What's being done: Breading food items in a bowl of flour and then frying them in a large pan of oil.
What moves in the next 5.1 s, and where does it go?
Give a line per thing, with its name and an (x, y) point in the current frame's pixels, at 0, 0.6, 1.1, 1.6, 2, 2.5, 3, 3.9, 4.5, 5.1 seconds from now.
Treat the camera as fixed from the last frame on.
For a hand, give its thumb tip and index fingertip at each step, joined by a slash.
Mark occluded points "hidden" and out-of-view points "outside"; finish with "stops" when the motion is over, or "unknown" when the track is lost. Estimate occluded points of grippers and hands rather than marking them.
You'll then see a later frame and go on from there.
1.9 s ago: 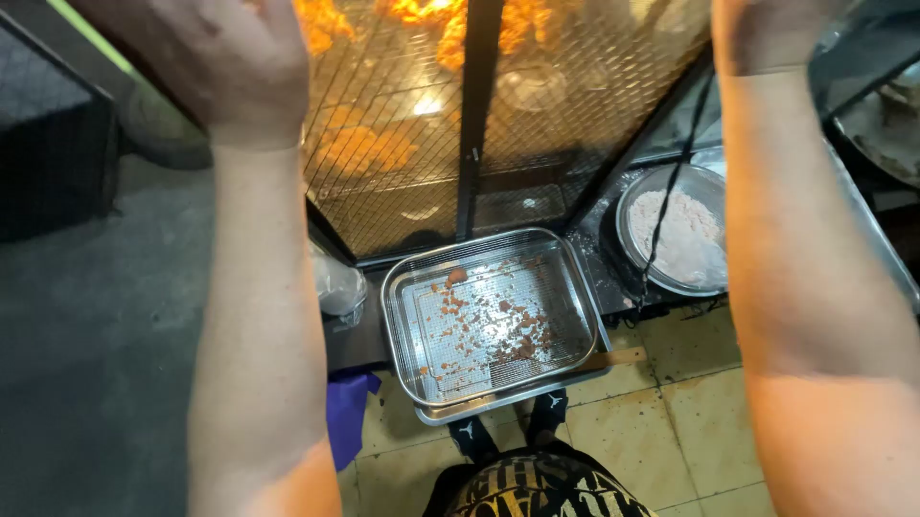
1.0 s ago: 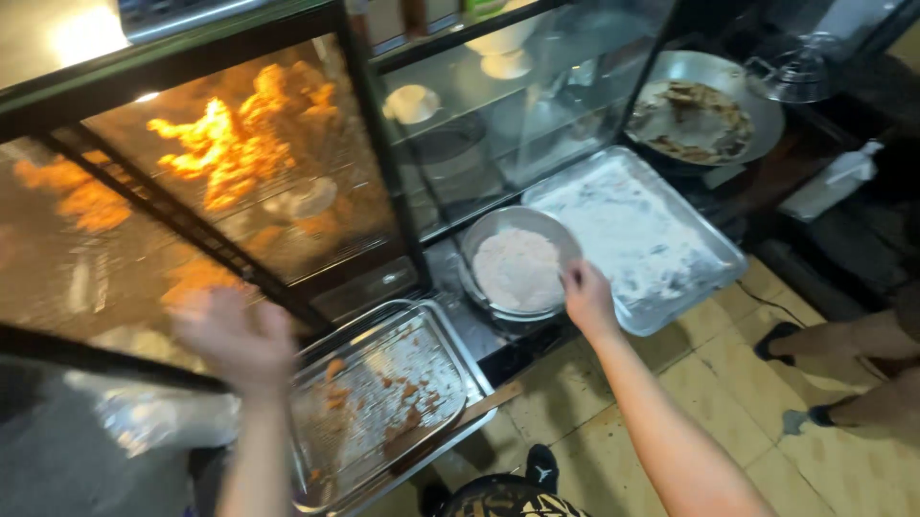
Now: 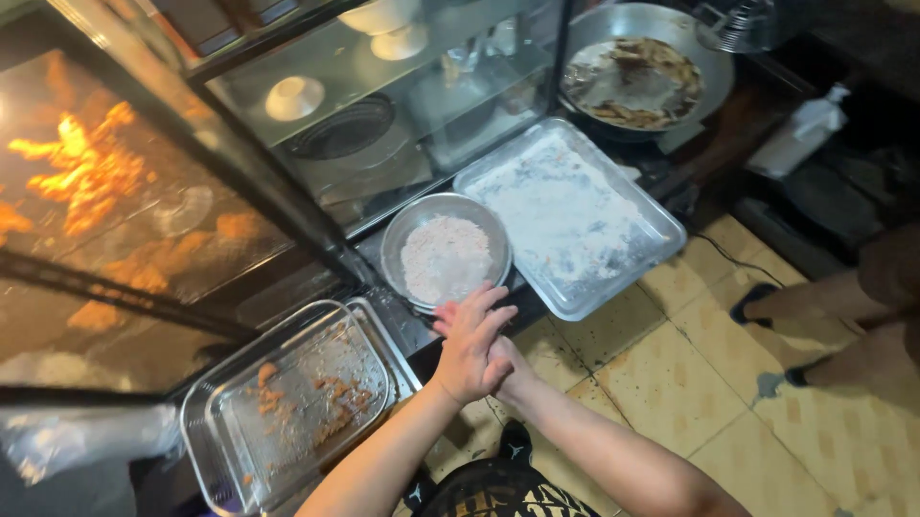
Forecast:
left hand: (512, 357)/(510, 308) (389, 350)/(413, 314) (329, 394)/(358, 355) outside/(323, 460) outside/(305, 490) outside/(346, 495) (389, 437)/(368, 403) (415, 400)/(404, 378) (435, 288)/(415, 290) (453, 273)/(448, 270)
right hand: (474, 324)/(446, 305) (410, 395)/(378, 334) (336, 436)/(316, 388) (305, 460)/(277, 403) outside/(336, 455) (339, 429)/(346, 404) (441, 367)/(442, 372) (422, 304)/(435, 287) (455, 273)/(441, 279) (444, 294)/(432, 285)

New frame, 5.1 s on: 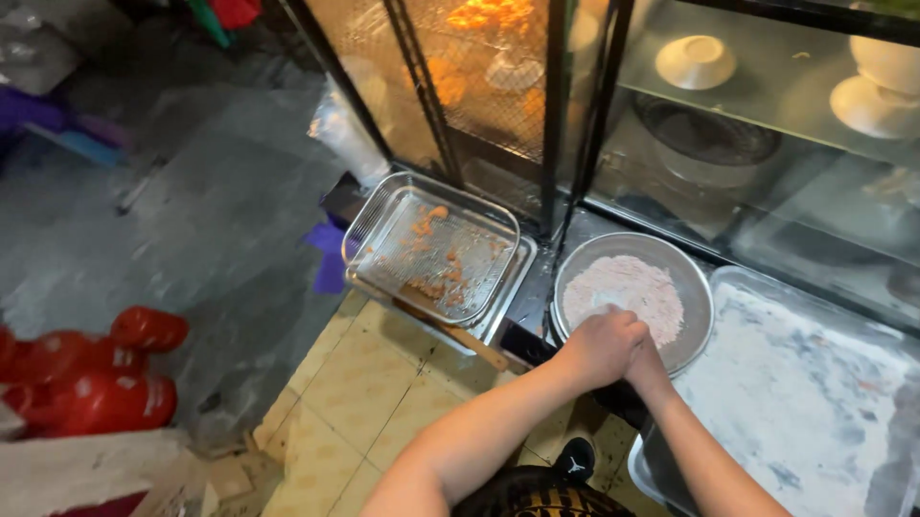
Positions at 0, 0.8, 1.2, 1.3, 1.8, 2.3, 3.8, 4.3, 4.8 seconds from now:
left hand: (633, 349)/(634, 342) (645, 375)/(634, 377) (640, 379)/(636, 375) (642, 381)/(633, 382) (560, 328)/(550, 335) stops
right hand: (607, 340)/(611, 321) (650, 313)/(640, 300) (668, 299)/(635, 293) (660, 293)/(633, 293) (580, 310)/(582, 282) (610, 339)/(617, 304) (568, 331)/(568, 306) (581, 308)/(583, 299) (595, 320)/(588, 284)

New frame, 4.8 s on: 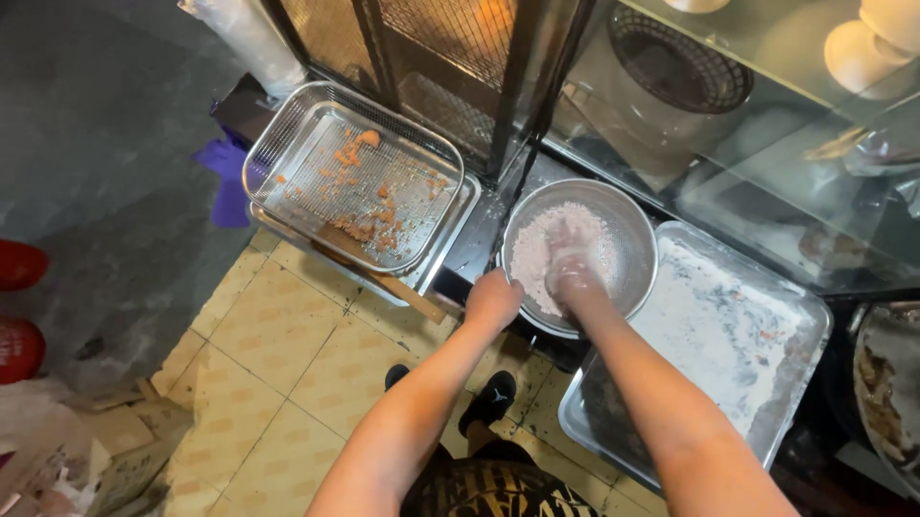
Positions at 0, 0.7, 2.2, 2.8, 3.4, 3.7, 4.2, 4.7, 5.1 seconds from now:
right hand: (553, 268)/(550, 229) (549, 273)/(558, 277) (550, 229)/(551, 231) (572, 299)/(560, 296) (538, 259)/(534, 242) (541, 267)/(537, 238) (603, 256)/(605, 235) (568, 246)/(554, 227) (582, 290)/(582, 276)

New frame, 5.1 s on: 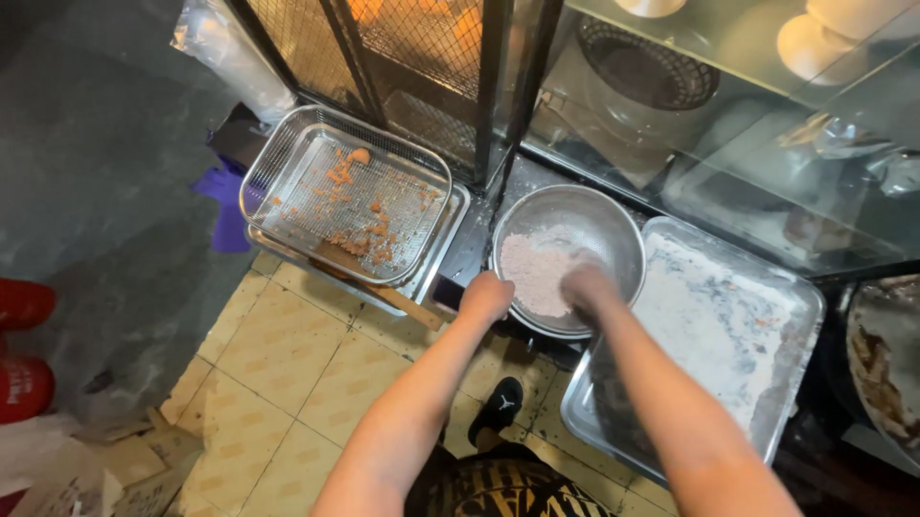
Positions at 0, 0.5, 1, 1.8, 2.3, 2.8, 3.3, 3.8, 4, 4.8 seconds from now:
left hand: (507, 284)/(505, 292) (538, 280)/(519, 288) (581, 323)/(572, 319) (514, 280)/(494, 275) (512, 283)/(503, 285) (516, 280)/(506, 283) (512, 286)/(505, 288) stops
right hand: (570, 282)/(570, 269) (561, 266)/(568, 249) (585, 250)/(587, 240) (529, 283)/(532, 247) (547, 276)/(530, 243) (543, 276)/(536, 260) (581, 228)/(575, 209) (535, 291)/(543, 280) (531, 290)/(525, 283) (543, 271)/(533, 242)

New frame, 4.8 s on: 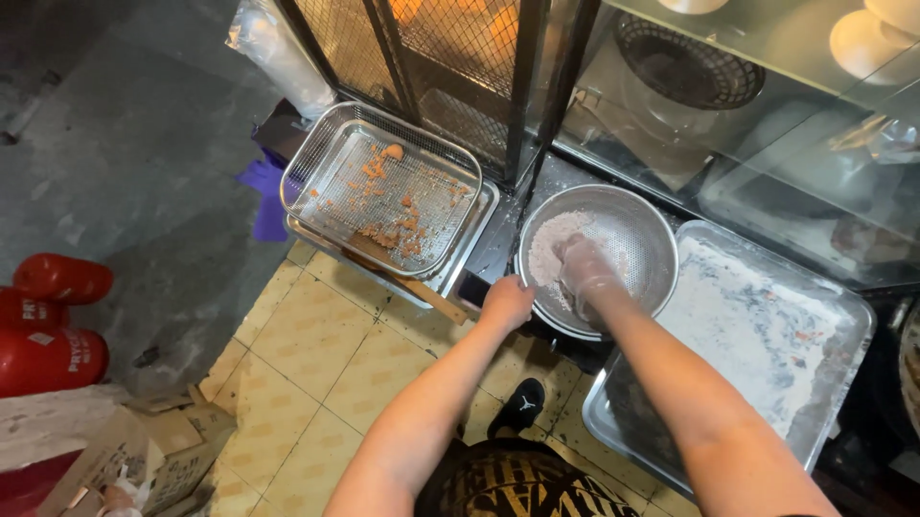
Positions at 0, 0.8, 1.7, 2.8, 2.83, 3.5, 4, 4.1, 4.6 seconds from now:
left hand: (534, 285)/(527, 294) (534, 286)/(524, 292) (528, 287)/(519, 296) (476, 261)/(471, 266) (472, 259)/(467, 265) (457, 238)/(456, 238) (525, 279)/(512, 289) (529, 279)/(517, 294) (523, 287)/(516, 289)
right hand: (568, 273)/(558, 243) (577, 283)/(577, 261) (581, 257)/(574, 249) (596, 256)/(599, 252) (593, 254)/(597, 248) (592, 271)/(602, 257) (588, 289)/(606, 286) (573, 292)/(591, 280) (542, 257)/(587, 222)

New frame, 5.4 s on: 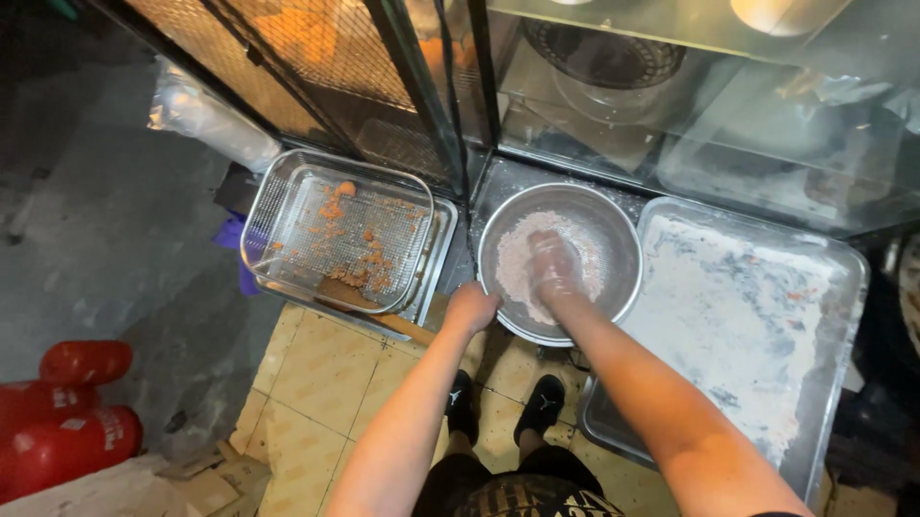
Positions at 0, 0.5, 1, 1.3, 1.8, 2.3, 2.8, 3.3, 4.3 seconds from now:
right hand: (535, 269)/(531, 248) (537, 267)/(538, 262) (546, 288)/(543, 274) (554, 290)/(547, 284) (536, 278)/(531, 259) (509, 292)/(505, 278) (513, 275)/(511, 246) (555, 305)/(555, 283) (544, 258)/(553, 243)

